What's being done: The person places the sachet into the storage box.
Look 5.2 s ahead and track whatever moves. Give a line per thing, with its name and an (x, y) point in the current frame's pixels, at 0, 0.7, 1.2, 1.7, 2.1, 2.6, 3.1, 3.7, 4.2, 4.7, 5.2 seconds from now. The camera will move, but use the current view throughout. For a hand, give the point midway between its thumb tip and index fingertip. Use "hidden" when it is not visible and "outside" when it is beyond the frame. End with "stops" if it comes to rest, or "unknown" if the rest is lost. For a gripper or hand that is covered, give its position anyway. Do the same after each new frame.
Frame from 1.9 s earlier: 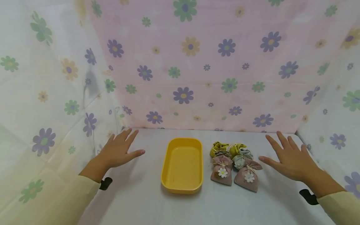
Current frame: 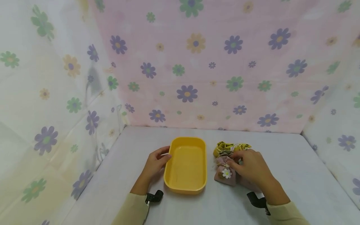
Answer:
pink sachet with white flower: (226, 171) (225, 173) (223, 172) (220, 170) (218, 166) (217, 160) (209, 153) (199, 150) (192, 148) (188, 147) (184, 149)
right hand: (225, 161) (222, 165) (221, 162) (218, 161) (216, 158) (215, 151) (206, 145) (195, 142) (188, 139) (183, 139) (179, 140)

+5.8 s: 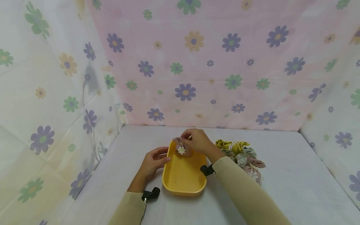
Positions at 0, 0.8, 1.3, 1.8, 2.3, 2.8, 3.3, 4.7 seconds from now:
right hand: (177, 140) (190, 143) (207, 146) (226, 151) (243, 155) (250, 160) (249, 162) (246, 161)

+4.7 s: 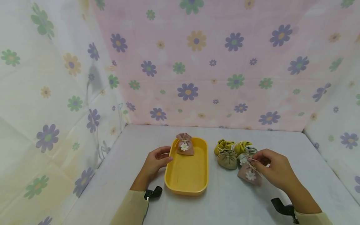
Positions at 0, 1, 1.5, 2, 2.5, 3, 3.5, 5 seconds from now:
pink sachet with white flower: (250, 173) (242, 167) (237, 166) (233, 162) (228, 158) (222, 154) (216, 148) (200, 145)
right hand: (248, 161) (240, 157) (237, 155) (232, 150) (226, 145) (220, 140) (213, 135) (197, 133)

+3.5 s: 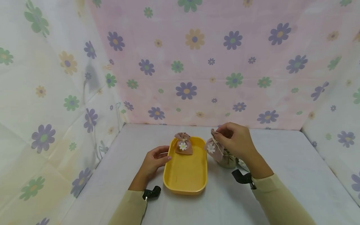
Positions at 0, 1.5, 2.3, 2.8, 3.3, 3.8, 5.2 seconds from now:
pink sachet with white flower: (214, 148) (198, 144) (198, 149) stops
right hand: (212, 135) (196, 133) (193, 138) (193, 139) (195, 138) (207, 137) (223, 148)

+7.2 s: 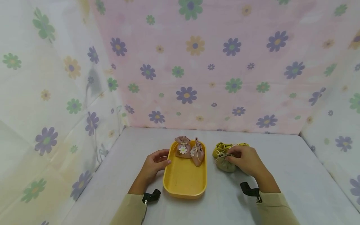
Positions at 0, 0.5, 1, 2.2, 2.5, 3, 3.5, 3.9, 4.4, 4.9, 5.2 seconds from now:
olive green drawstring sachet: (226, 162) (225, 163) (225, 162) (221, 157) (220, 157) (216, 157) (210, 156) (203, 157) (196, 157) (191, 156) (188, 156)
right hand: (222, 156) (222, 156) (223, 155) (220, 151) (218, 149) (212, 148) (206, 148) (199, 149) (191, 149) (185, 150) (181, 149)

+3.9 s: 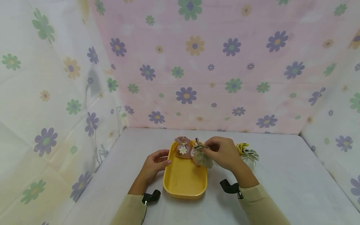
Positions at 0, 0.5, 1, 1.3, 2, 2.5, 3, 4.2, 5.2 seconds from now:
olive green drawstring sachet: (202, 157) (196, 157) (191, 157) (188, 156) (182, 159) (181, 161) stops
right hand: (199, 149) (191, 149) (185, 150) (181, 149) (176, 151) (174, 153) (174, 153) (193, 151) (227, 148)

